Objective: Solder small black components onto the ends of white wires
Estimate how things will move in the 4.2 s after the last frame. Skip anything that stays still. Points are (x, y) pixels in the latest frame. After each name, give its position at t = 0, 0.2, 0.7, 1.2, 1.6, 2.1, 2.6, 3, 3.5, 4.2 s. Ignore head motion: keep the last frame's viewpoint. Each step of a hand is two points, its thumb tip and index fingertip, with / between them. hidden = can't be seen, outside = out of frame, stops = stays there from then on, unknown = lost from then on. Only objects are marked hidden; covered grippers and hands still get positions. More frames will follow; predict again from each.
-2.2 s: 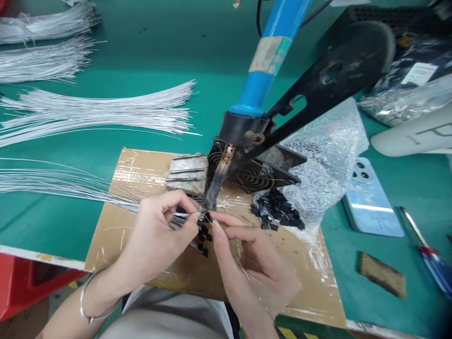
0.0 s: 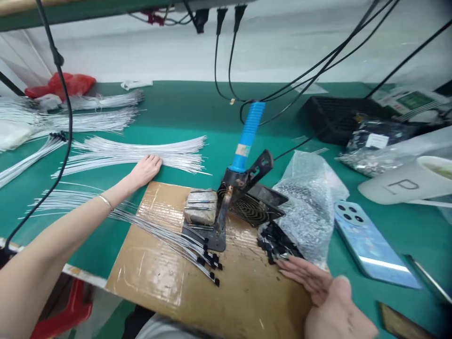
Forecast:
pair of white wires: hidden hidden (119, 157) (126, 198) (123, 215) (142, 245) (157, 254) (150, 231) (141, 236) (140, 231)
thin solder wire: hidden hidden hidden hidden hidden hidden (263, 310) (251, 310) (249, 313) (254, 308)
left hand: (166, 169)/(167, 161) (160, 166)/(161, 158) (144, 154)/(143, 146) (125, 200)/(135, 203) (131, 214)/(138, 220) (128, 266)/(158, 269) (157, 264)/(175, 262) (121, 190)/(105, 195) (199, 273)/(205, 283) (194, 270)/(190, 287)
right hand: (338, 274)/(291, 262) (327, 266)/(289, 261) (323, 260)/(289, 256) (330, 261)/(292, 251) (318, 261)/(296, 259) (297, 318)/(244, 286) (246, 297)/(245, 321) (220, 286)/(221, 309) (211, 278)/(209, 296) (216, 282)/(218, 297)

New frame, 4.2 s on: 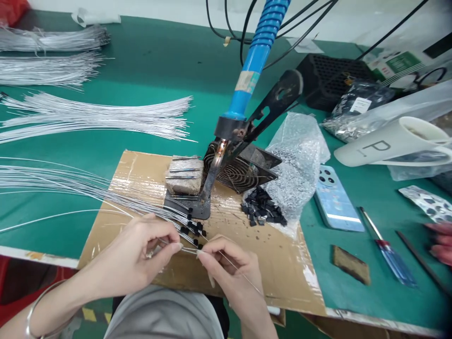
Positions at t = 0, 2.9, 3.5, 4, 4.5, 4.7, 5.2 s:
pair of white wires: (109, 207) (121, 211) (114, 203) (115, 208) (114, 209) (115, 210) (114, 215)
thin solder wire: (237, 268) (248, 274) (233, 259) (230, 258) (243, 241) (245, 239) (234, 257)
left hand: (176, 241)/(173, 258) (119, 180)/(121, 179) (192, 230)/(189, 243) (190, 233)/(187, 248) (190, 229)/(186, 244) (190, 229)/(189, 243) (189, 229)/(190, 242)
right hand: (199, 249)/(201, 262) (218, 266)/(219, 284) (203, 232)/(200, 247) (199, 234)/(199, 253) (257, 229)/(218, 237) (274, 231)/(241, 250) (200, 234)/(196, 242)

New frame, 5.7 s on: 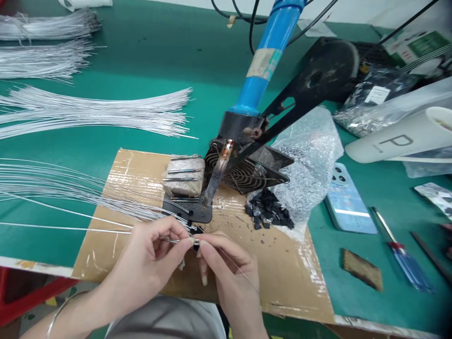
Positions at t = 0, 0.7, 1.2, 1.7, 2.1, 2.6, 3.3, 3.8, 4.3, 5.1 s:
thin solder wire: (237, 266) (234, 262) (234, 263) (237, 263) (238, 265) (236, 263) (235, 262) (236, 261) (237, 263) (290, 273)
left hand: (192, 237)/(188, 252) (190, 237)/(188, 254) (189, 237)/(187, 254) (187, 235)/(187, 249) (187, 233)/(187, 248) (185, 230)/(184, 241) (186, 232)/(188, 246) (186, 234)/(187, 248) (188, 233)/(188, 246) (180, 227)/(181, 233)
right hand: (201, 242)/(192, 241) (203, 241)/(194, 247) (203, 242)/(194, 245) (202, 240)/(194, 245) (202, 236)/(194, 243) (205, 237)/(194, 236) (199, 236)/(194, 242) (201, 239)/(198, 250) (202, 237)/(195, 242) (260, 225)/(264, 225)

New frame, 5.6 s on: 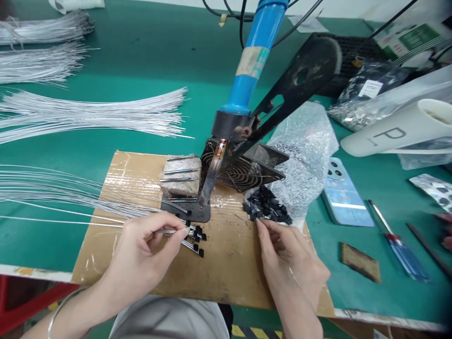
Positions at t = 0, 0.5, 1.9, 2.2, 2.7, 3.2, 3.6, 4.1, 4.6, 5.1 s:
pair of white wires: (100, 221) (102, 219) (109, 216) (108, 215) (108, 209) (110, 205) stops
thin solder wire: (286, 264) (281, 269) (235, 261) (236, 260) (235, 263) (239, 259) (239, 257) (242, 259) stops
small black component: (255, 218) (233, 234) (196, 234) (194, 227) (195, 218) (200, 212) stops
left hand: (183, 230)/(186, 241) (181, 228)/(181, 239) (189, 231)/(191, 244) (189, 225)/(190, 237) (189, 216)/(189, 226) (191, 209)/(192, 216) stops
right hand: (261, 221)/(260, 223) (236, 231)/(234, 228) (202, 229)/(196, 233) (227, 230)/(214, 213) (220, 229)/(216, 249) (217, 226)/(217, 243) stops

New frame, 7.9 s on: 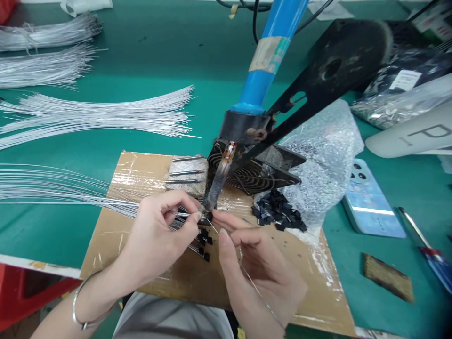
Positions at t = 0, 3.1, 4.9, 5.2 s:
left hand: (195, 214)/(196, 222) (193, 217)/(196, 225) (117, 131)/(116, 120) (100, 125)/(97, 112)

